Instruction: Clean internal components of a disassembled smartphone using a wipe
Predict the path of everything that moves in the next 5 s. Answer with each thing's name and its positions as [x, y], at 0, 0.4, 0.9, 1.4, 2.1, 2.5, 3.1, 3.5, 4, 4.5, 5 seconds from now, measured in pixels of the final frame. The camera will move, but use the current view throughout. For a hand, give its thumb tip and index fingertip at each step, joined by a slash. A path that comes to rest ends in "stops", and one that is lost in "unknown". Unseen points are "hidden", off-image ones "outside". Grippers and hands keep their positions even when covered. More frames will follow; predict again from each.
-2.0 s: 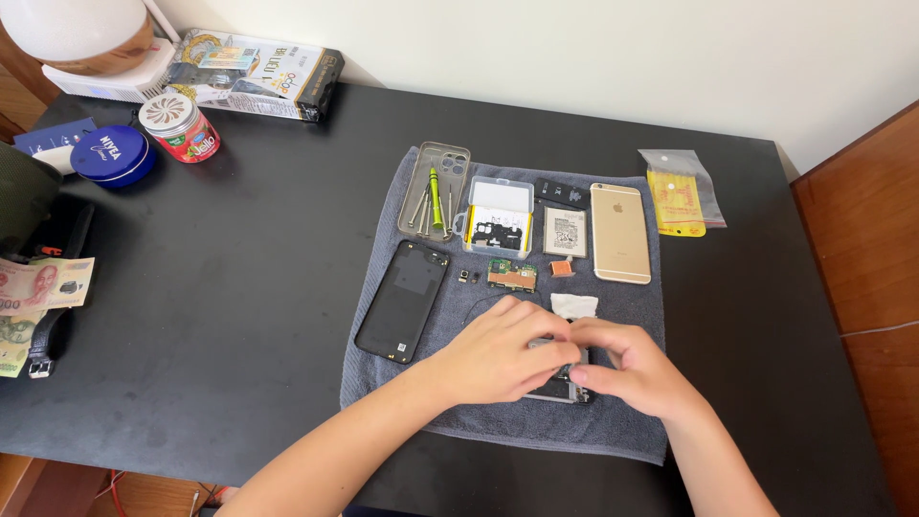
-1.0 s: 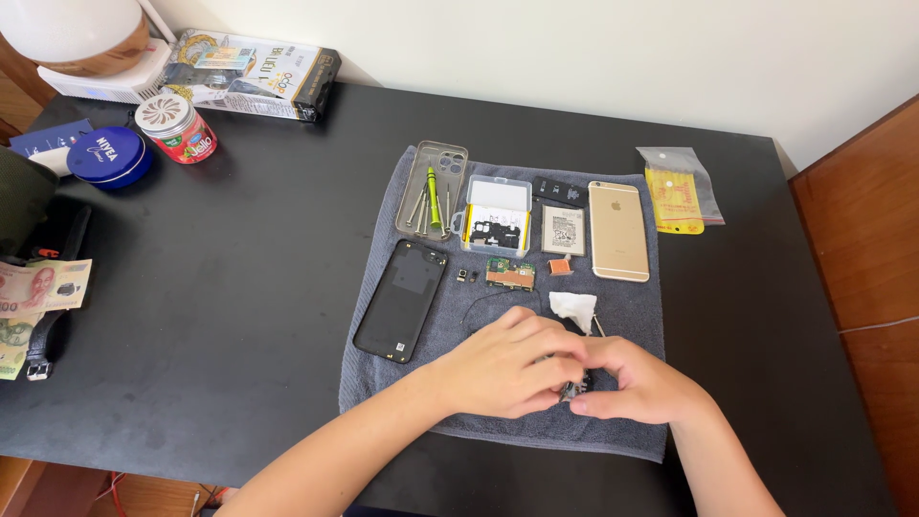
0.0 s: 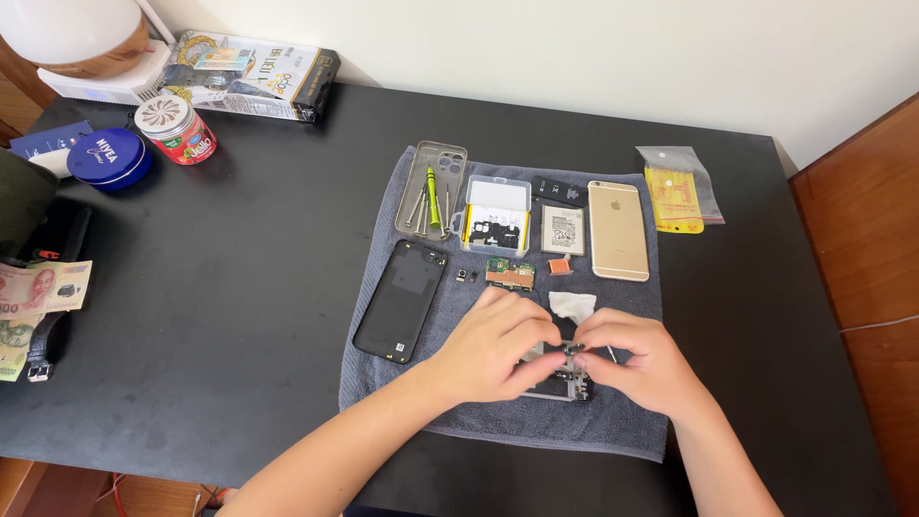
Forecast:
small green charging port board: [573, 353] [573, 354] [579, 370] [579, 372] [599, 369] [588, 375] stops
left hand: [562, 356]/[560, 341] [559, 349]/[556, 348] [566, 368]/[560, 369] [566, 370]/[557, 371] [550, 385]/[538, 370] [543, 391]/[544, 369] [556, 402]/[561, 374] [556, 401]/[558, 375] [558, 415]/[577, 370] [560, 426]/[576, 371] [558, 423]/[576, 371]
right hand: [579, 357]/[575, 360] [573, 364]/[567, 348] [581, 394]/[564, 362] [582, 394]/[569, 365] [606, 390]/[598, 351] [591, 400]/[585, 360] [590, 403]/[585, 367] [590, 400]/[587, 363] [589, 402]/[586, 366] [589, 402]/[585, 366] [593, 395]/[590, 370]

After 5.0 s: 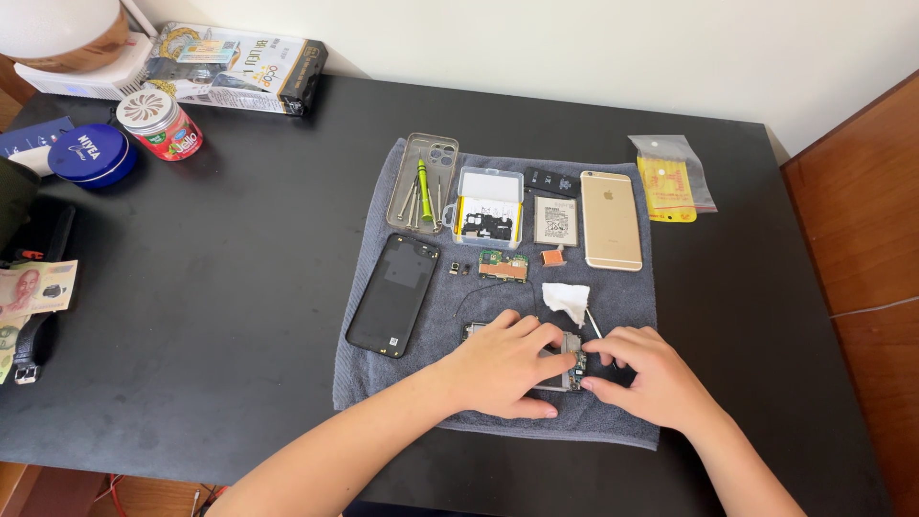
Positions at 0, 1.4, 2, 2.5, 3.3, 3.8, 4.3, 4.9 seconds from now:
left hand: [553, 412]/[570, 360] [549, 409]/[570, 367] [549, 409]/[567, 377] [546, 408]/[565, 384] [543, 407]/[567, 374] [544, 405]/[562, 379] [548, 403]/[565, 382] [547, 403]/[559, 388]

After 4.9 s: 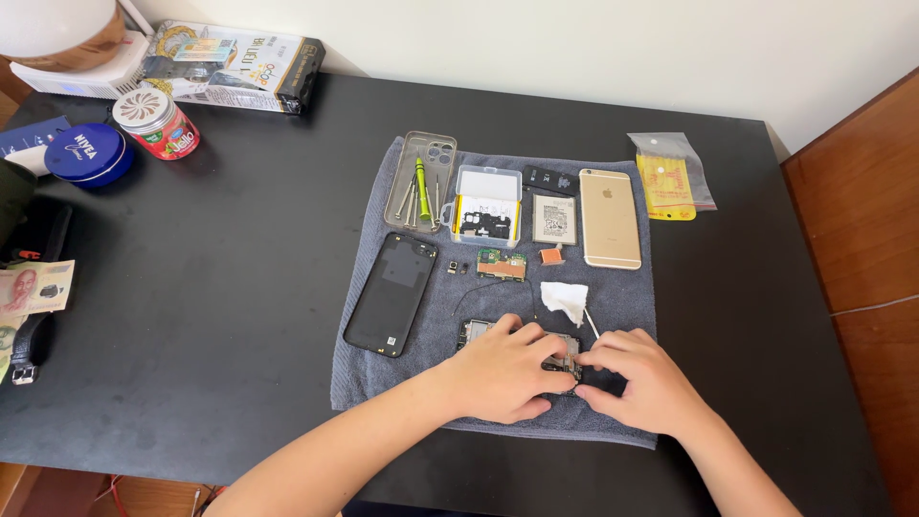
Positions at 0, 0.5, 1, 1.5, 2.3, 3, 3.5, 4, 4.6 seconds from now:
small green charging port board: [576, 376] [557, 380] [567, 379] [578, 378] [555, 405] stops
left hand: [546, 402]/[558, 388] [545, 402]/[557, 388] [542, 400]/[560, 385] [539, 394]/[554, 370] [534, 395]/[550, 364] [514, 402]/[553, 356] [515, 405]/[547, 351] [474, 289]/[469, 297] [457, 287]/[450, 298]
right hand: [580, 393]/[576, 368] [586, 382]/[583, 379] [586, 376]/[582, 373] [588, 378]/[583, 370] [602, 359]/[598, 358] [591, 371]/[585, 363] [582, 383]/[572, 358] [587, 369]/[579, 356] [590, 367]/[580, 357]

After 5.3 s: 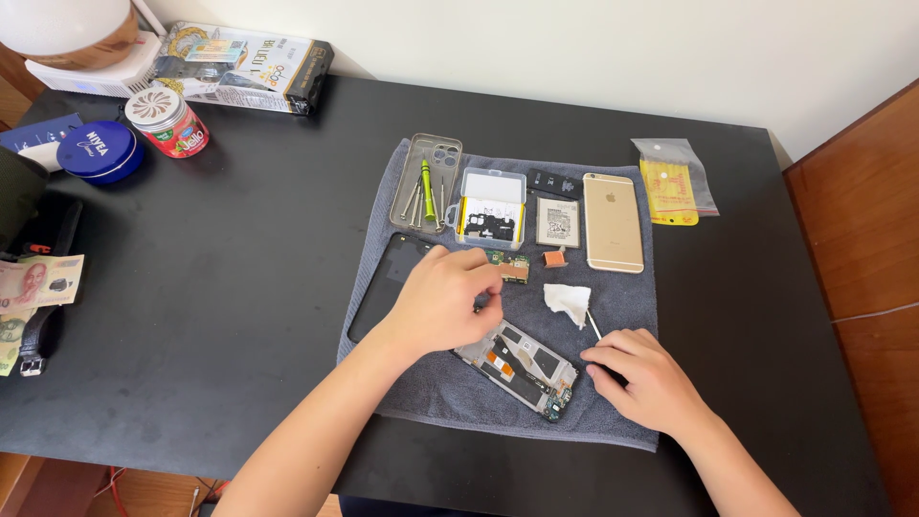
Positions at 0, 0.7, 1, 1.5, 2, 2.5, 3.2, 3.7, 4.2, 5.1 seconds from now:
thin black antenna cable: [505, 292] [528, 359] [544, 368] [538, 351] [528, 338] [526, 334] [531, 333] [566, 357] [564, 353] [540, 337]
left hand: [489, 294]/[486, 300] [512, 355]/[510, 358] [524, 366]/[520, 367] [518, 342]/[515, 346] [501, 330]/[492, 335] [497, 322]/[487, 333] [509, 304]/[504, 311] [563, 362]/[547, 361] [558, 342]/[559, 344] [531, 314]/[531, 322]
right hand: [591, 368]/[582, 358] [596, 376]/[580, 356] [588, 391]/[574, 386] [575, 371]/[566, 375] [558, 362]/[548, 359] [556, 357]/[548, 355] [559, 352]/[550, 336] [573, 352]/[572, 333] [571, 359]/[563, 359] [561, 356]/[543, 343]

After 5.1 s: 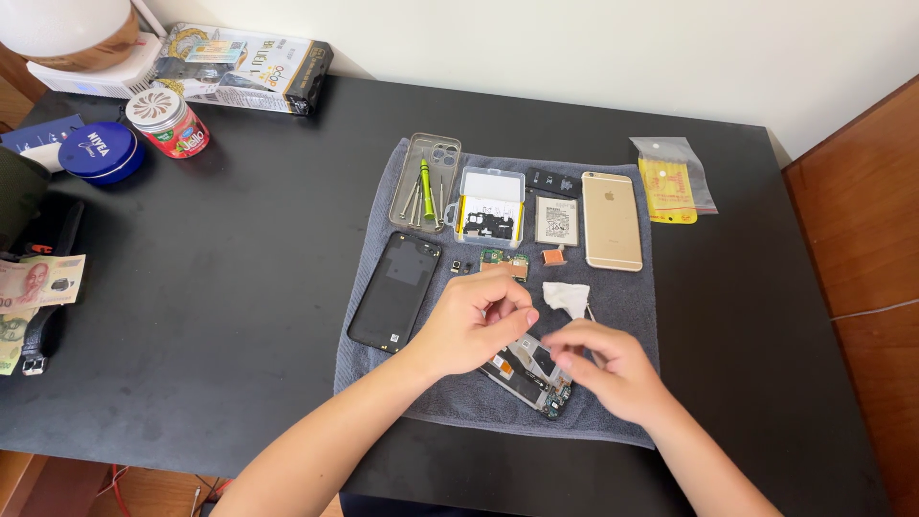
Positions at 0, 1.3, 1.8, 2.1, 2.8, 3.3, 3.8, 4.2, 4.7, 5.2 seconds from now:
thin black antenna cable: [536, 335] [518, 337] [511, 338] [514, 339] [516, 336] [515, 342] [537, 359] [535, 356] [531, 359] [528, 360]
left hand: [529, 313]/[529, 321] [484, 326]/[472, 336] [472, 320]/[467, 326] [484, 329]/[490, 318] [475, 315]/[472, 323] [476, 319]/[476, 322] [520, 360]/[526, 355] [521, 350]/[517, 349] [523, 344]/[520, 341] [522, 345]/[518, 341]
right hand: [559, 356]/[542, 342] [550, 358]/[543, 345] [543, 356]/[531, 356] [543, 362]/[535, 356] [552, 361]/[540, 355] [552, 363]/[536, 358] [550, 359]/[543, 365] [553, 357]/[544, 362] [547, 363]/[539, 367] [550, 367]/[547, 374]

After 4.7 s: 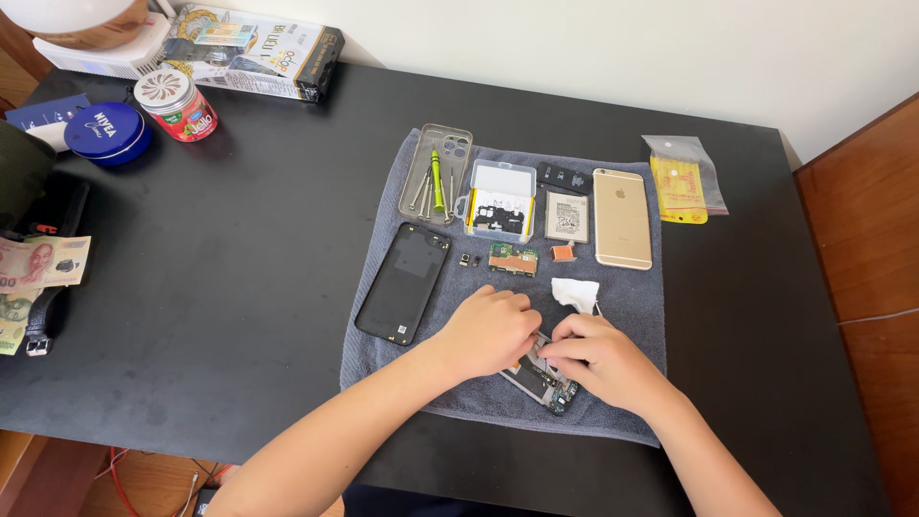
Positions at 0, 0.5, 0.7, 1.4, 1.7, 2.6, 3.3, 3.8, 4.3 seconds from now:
thin black antenna cable: [537, 353] [534, 354] [534, 355] [534, 356] [535, 358] [548, 363] [550, 369] [553, 369] [568, 363]
left hand: [529, 339]/[526, 336] [528, 340]/[524, 336] [527, 339]/[523, 335] [526, 336]/[524, 336] [525, 336]/[524, 337] [536, 342]/[526, 347] [539, 357]/[523, 355] [549, 351]/[536, 355] [556, 352]/[543, 362]
right hand: [554, 358]/[546, 362] [556, 363]/[554, 369] [551, 360]/[553, 366] [568, 359]/[546, 373] [559, 367]/[554, 381] [578, 363]/[571, 374] [571, 383]/[566, 385] [575, 377]/[564, 384] [581, 377]/[571, 363]

